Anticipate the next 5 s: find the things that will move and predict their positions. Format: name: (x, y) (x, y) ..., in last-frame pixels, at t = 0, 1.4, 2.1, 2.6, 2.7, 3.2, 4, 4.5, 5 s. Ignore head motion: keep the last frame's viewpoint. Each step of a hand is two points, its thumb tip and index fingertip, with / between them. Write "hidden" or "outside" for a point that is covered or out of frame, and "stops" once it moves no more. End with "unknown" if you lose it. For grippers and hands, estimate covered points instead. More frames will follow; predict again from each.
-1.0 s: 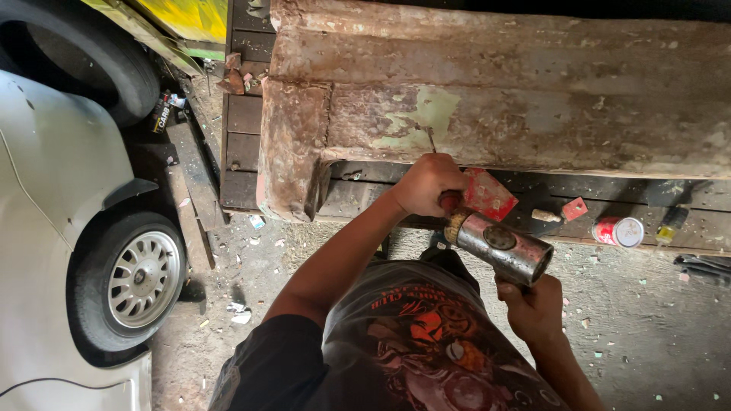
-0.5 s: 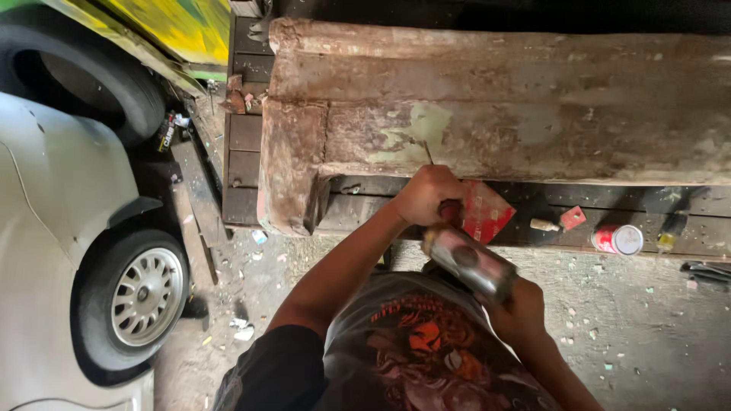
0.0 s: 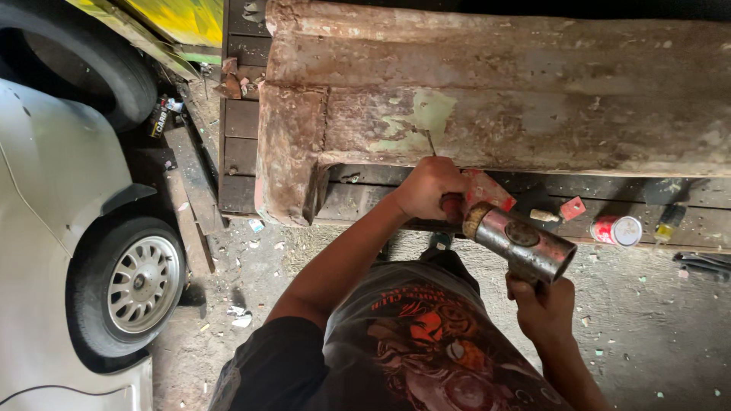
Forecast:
metal-headed mallet: (520, 243) (544, 231) (547, 242) (542, 238) (542, 247) (522, 245) (539, 267) (502, 234) (514, 239)
red-handled screwdriver: (442, 177) (446, 176) (445, 176) (444, 183) (443, 183) (440, 170) (443, 175) (441, 166) (426, 189)
left hand: (461, 211)/(462, 195) (463, 214)/(463, 199) (463, 209)/(460, 195) (461, 216)/(461, 204) (461, 216)/(461, 201) (461, 202)/(460, 191) (462, 207)/(459, 195) (464, 201)/(473, 190) (444, 221)/(440, 208)
right hand: (518, 280)/(512, 280) (536, 267)/(527, 271) (537, 276)/(533, 274) (536, 276)/(528, 277) (539, 285)/(533, 274) (512, 275)/(511, 275) (529, 288)/(526, 274) (504, 257)/(515, 239) (511, 273)/(507, 278)

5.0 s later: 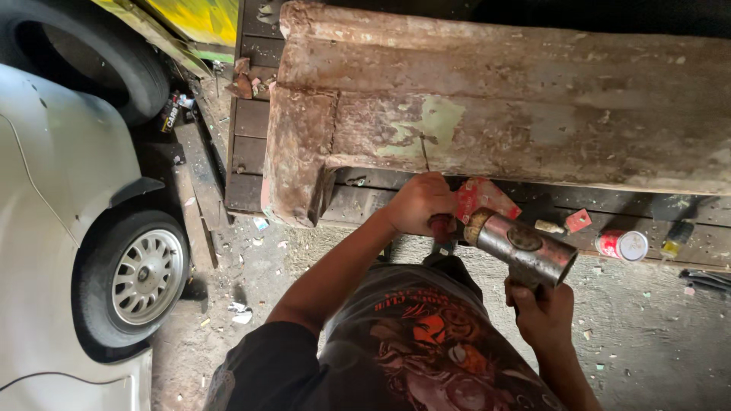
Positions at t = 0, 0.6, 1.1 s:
metal-headed mallet: (521, 248) (516, 234) (499, 239)
red-handled screwdriver: (434, 194) (421, 187) (418, 182)
left hand: (451, 227)/(448, 214) (443, 212)/(435, 205) (437, 202)/(430, 197)
right hand: (517, 283)/(512, 287) (515, 274)/(508, 280) (504, 274)/(505, 266)

